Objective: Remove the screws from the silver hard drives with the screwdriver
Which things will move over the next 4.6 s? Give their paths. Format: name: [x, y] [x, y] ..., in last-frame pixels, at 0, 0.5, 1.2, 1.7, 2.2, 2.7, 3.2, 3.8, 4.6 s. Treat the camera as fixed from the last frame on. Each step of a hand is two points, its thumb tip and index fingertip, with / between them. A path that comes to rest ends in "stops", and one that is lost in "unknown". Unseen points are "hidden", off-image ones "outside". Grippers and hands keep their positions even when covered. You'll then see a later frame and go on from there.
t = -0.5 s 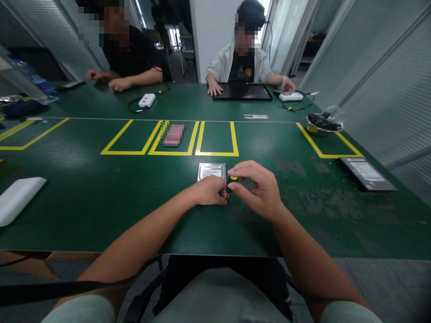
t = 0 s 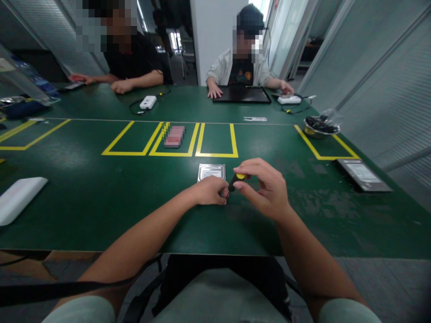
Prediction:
black and yellow screwdriver: [234, 181] [257, 171] [246, 176] [245, 177] [249, 179] stops
silver hard drive: [212, 179] [212, 183] [212, 183] [212, 183] [211, 182] [217, 183] [216, 185] [217, 185] [239, 168]
left hand: [224, 203]/[225, 198] [208, 173]/[207, 180] [181, 183]/[192, 182] [185, 182]/[191, 187] [197, 182]/[194, 193] [203, 193]/[202, 201] [200, 192]/[196, 199] stops
right hand: [238, 185]/[235, 172] [256, 181]/[261, 179] [246, 194]/[246, 191] [245, 195]/[243, 186] [208, 208]/[222, 178] [206, 203]/[223, 173] [212, 204]/[223, 172] [217, 202]/[224, 177] [239, 185]/[249, 169]

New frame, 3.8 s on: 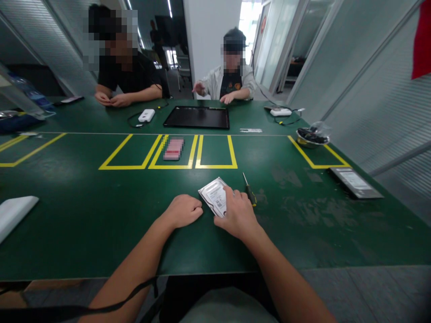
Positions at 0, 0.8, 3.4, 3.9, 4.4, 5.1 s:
silver hard drive: [218, 197] [239, 180] hidden hidden [373, 197] [358, 188]
silver hard drive: [355, 183] [355, 183] [355, 183] [345, 174] [339, 169] [331, 162]
left hand: [200, 209]/[194, 216] [200, 209]/[195, 213] [267, 249]/[259, 244] stops
right hand: [219, 215]/[225, 189] [241, 198]/[250, 182] unknown

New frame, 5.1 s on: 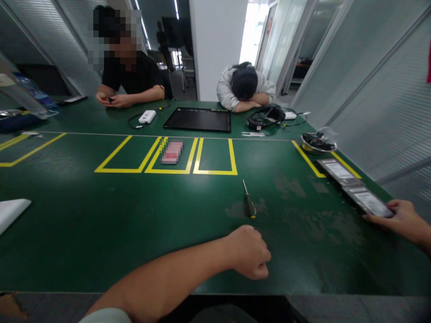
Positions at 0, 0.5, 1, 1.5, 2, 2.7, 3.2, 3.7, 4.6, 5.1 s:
silver hard drive: [368, 202] [356, 198] [346, 193] [338, 194] [328, 195] stops
left hand: [266, 267]/[257, 261] [259, 265]/[252, 257] [253, 260]/[247, 253] stops
right hand: [363, 211]/[389, 207] [359, 211]/[377, 203] [356, 213]/[372, 202] unknown

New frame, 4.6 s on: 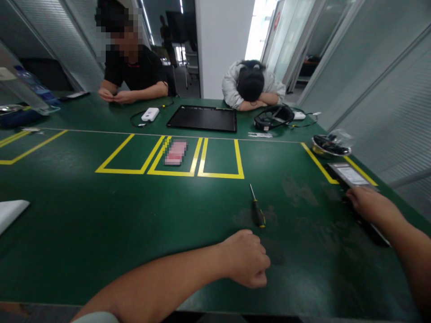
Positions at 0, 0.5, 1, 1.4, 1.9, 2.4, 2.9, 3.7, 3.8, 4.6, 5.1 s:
right hand: [347, 195]/[347, 196] [348, 195]/[350, 198] [348, 195]/[348, 197] [348, 195]/[350, 199] [348, 196]/[350, 199] [350, 195]/[349, 197] [348, 203]/[348, 203] [367, 218]/[372, 226] [367, 216]/[371, 226] stops

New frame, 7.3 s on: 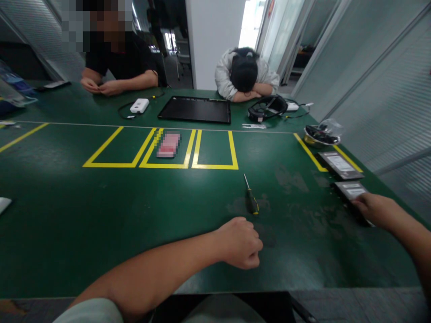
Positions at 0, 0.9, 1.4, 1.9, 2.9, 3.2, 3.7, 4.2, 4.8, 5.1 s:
right hand: [352, 200]/[355, 207] [351, 201]/[358, 208] [351, 199]/[358, 206] [351, 200]/[356, 207] [351, 200]/[357, 206] [353, 200]/[355, 204] [356, 208]/[364, 216] unknown

